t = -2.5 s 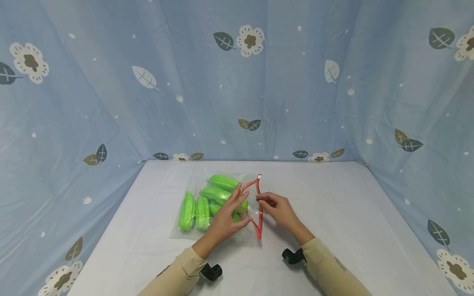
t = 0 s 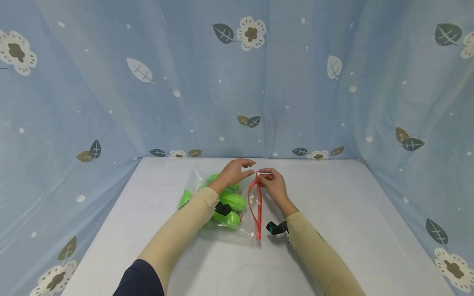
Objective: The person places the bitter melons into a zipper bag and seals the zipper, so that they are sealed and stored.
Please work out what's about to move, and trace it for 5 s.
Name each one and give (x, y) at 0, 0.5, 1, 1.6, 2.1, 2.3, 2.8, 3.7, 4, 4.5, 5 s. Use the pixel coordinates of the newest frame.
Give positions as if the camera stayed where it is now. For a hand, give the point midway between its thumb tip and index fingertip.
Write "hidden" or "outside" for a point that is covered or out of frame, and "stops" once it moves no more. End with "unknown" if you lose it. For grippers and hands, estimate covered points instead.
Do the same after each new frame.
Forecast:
right hand: (257, 174) (256, 176) (255, 177) (255, 180) (255, 182) (255, 181) (255, 180) (255, 185) (255, 188) (255, 194) (256, 198)

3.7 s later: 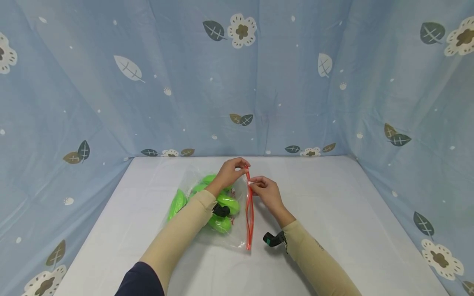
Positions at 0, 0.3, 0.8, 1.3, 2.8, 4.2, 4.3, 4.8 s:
right hand: (248, 183) (249, 186) (249, 192) (249, 196) (251, 213) (251, 231) (251, 233) (252, 238)

